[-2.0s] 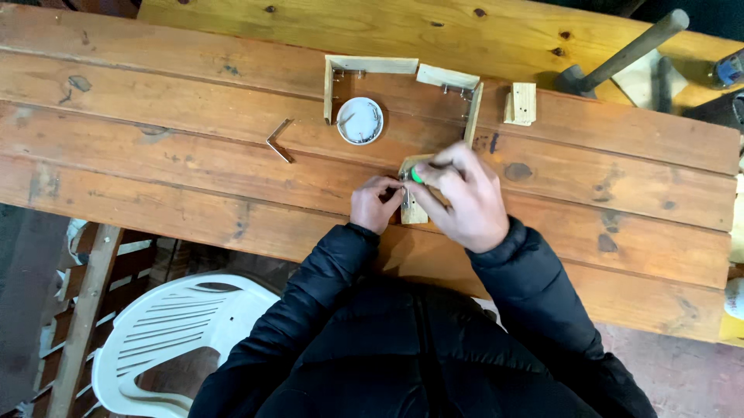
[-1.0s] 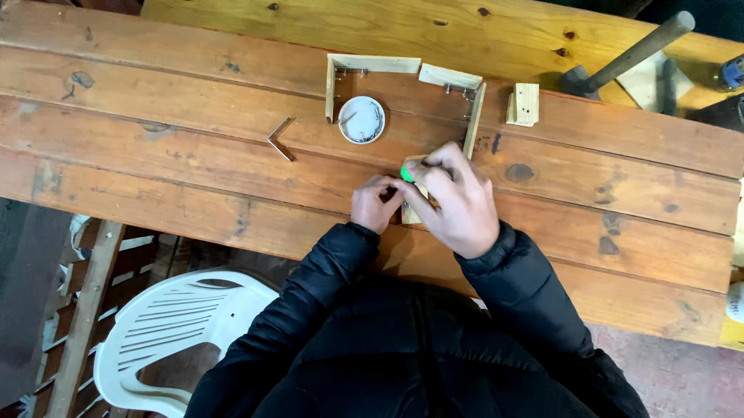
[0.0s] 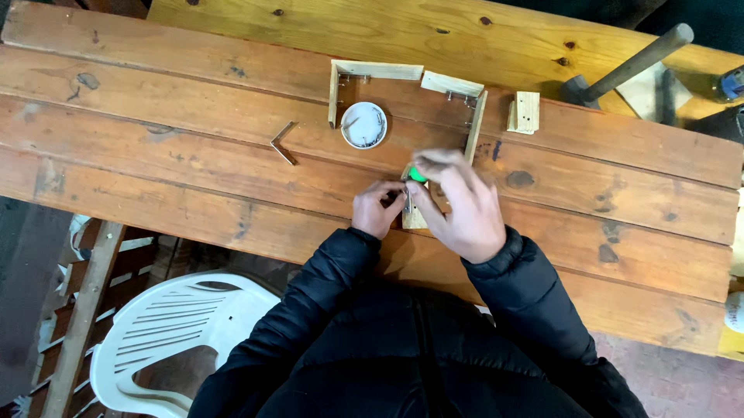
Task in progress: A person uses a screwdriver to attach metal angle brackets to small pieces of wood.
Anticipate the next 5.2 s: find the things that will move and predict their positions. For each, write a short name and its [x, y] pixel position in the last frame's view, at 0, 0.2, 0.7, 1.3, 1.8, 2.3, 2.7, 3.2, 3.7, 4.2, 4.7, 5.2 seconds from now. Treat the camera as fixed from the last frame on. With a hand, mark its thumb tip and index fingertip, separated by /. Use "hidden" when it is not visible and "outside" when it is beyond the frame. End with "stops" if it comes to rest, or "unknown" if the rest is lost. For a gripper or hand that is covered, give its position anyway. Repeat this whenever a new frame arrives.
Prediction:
right hand: [405, 183]/[413, 167] [412, 177]/[407, 166] [408, 184]/[417, 174] [416, 184]/[408, 178] [418, 187]/[419, 173] [414, 177]/[417, 163] [408, 185]/[409, 171] [412, 191]/[408, 187] [406, 188]/[413, 175] [409, 186]/[414, 182] [413, 179]/[408, 166] [408, 191]/[406, 184]

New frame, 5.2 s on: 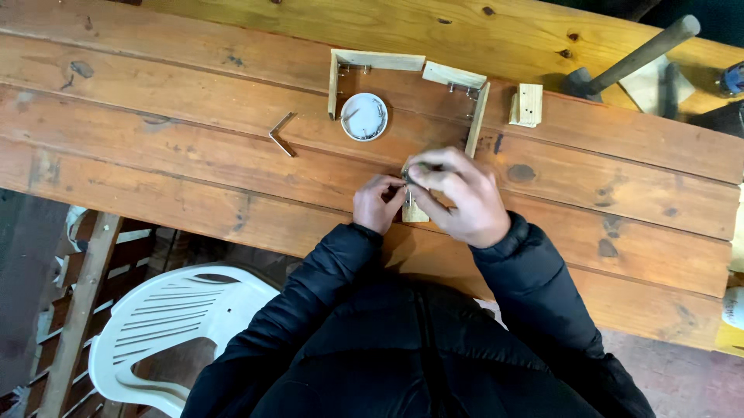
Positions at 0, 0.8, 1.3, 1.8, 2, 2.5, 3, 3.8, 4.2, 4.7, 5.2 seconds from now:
screwdriver with green and black handle: [410, 174] [420, 169] [420, 169] [413, 169] [409, 169] [408, 176] [402, 188] [396, 181] [405, 182] [416, 183] [396, 177]
right hand: [408, 183]/[407, 177] [425, 174]/[416, 158] [421, 173]/[421, 162] [406, 174]/[401, 156] [412, 176]/[403, 159] [403, 181]/[412, 175] [442, 179]/[431, 187] [422, 188]/[435, 195] [422, 196]/[433, 211] [427, 189]/[435, 193] [431, 169]/[440, 189]

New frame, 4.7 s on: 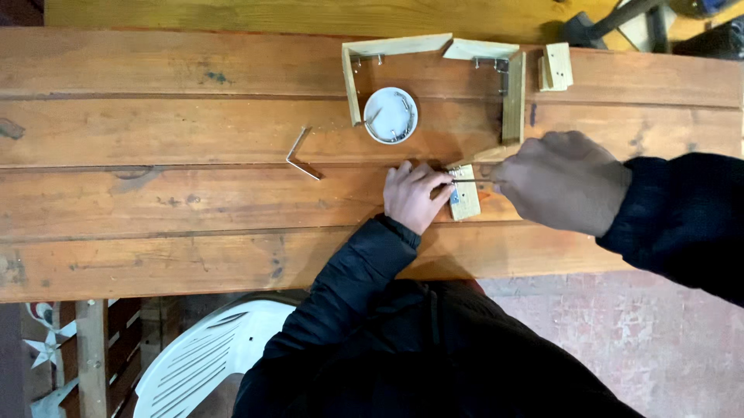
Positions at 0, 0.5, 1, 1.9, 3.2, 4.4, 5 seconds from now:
screwdriver with green and black handle: [488, 180] [471, 181] [471, 176] [470, 176] [475, 178] [469, 179] [465, 179]
right hand: [506, 186]/[512, 188] [514, 165]/[531, 186] [506, 173]/[517, 199] [523, 187]/[508, 200] [522, 182]/[496, 188] [518, 182]/[495, 171] [505, 185]/[508, 207]

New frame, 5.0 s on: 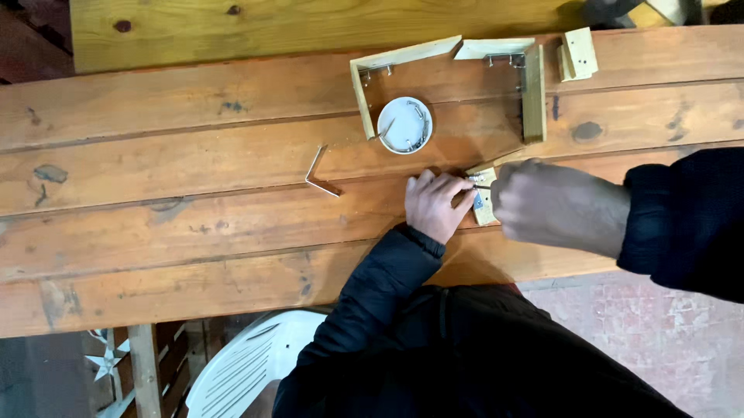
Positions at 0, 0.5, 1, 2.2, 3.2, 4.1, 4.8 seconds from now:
screwdriver with green and black handle: [489, 188] [502, 187] [559, 219] [675, 188] [652, 182] stops
left hand: [479, 189]/[469, 187] [480, 190]/[472, 186] [477, 193]/[476, 190] [486, 194]/[488, 188] [396, 135]/[398, 129] [428, 145]/[431, 139] [487, 201]/[492, 202]
right hand: [533, 191]/[538, 214] [537, 185]/[543, 198] [576, 223]/[603, 231] [610, 188]/[609, 188] [506, 226]/[498, 217] [501, 225]/[492, 216] [499, 223]/[492, 214]

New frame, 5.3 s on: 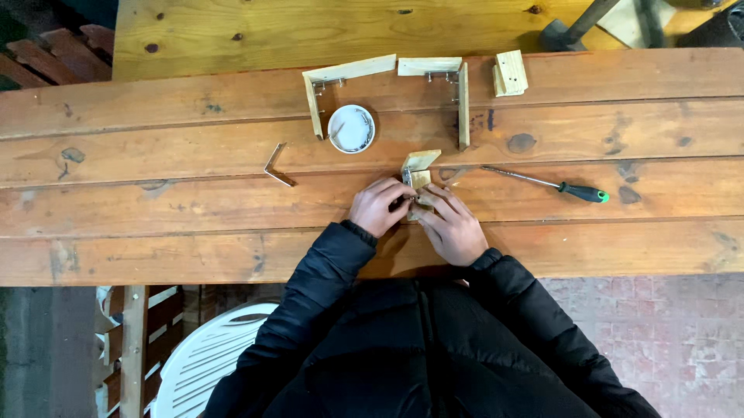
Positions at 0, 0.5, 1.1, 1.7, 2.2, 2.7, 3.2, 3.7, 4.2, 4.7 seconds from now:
screwdriver with green and black handle: [552, 185] [552, 185] [555, 189] [469, 185] [434, 185] [420, 193] [415, 196] [400, 201] [413, 199] [397, 196]
right hand: [418, 217]/[412, 210] [418, 220]/[412, 211] [583, 221]/[565, 189] [467, 189]/[492, 163] [445, 186]/[464, 165] [424, 197]/[424, 176] [416, 201]/[417, 191] [406, 203]/[394, 189] [414, 201]/[421, 182] [410, 197]/[391, 187]

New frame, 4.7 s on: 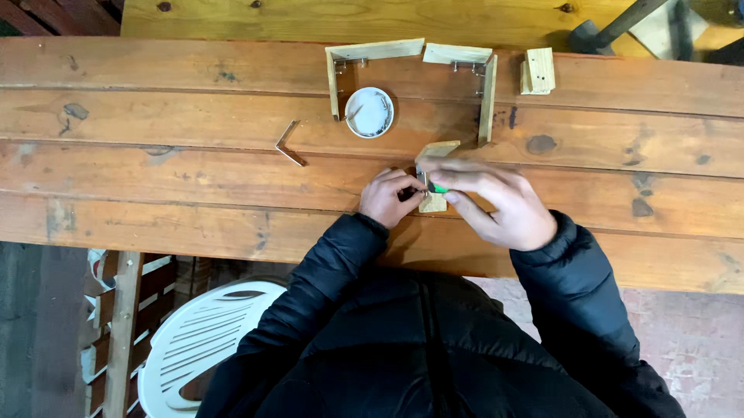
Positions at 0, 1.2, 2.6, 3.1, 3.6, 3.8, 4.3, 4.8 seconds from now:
screwdriver with green and black handle: [436, 187] [430, 193] [420, 184] [419, 192] [438, 203] [450, 206] [596, 218] [582, 203]
left hand: [423, 193]/[422, 188] [426, 192]/[419, 188] [420, 191]/[420, 187] [413, 193]/[412, 192] [422, 197]/[423, 195] [423, 202]/[424, 198] [427, 210]/[424, 203] [424, 231]/[422, 204]
right hand: [441, 189]/[424, 177] [428, 207]/[416, 208] [452, 188]/[467, 212] [455, 199]/[461, 225] [469, 223]/[461, 227] [487, 222]/[468, 217] [599, 228]/[604, 217] [553, 175]/[558, 168]

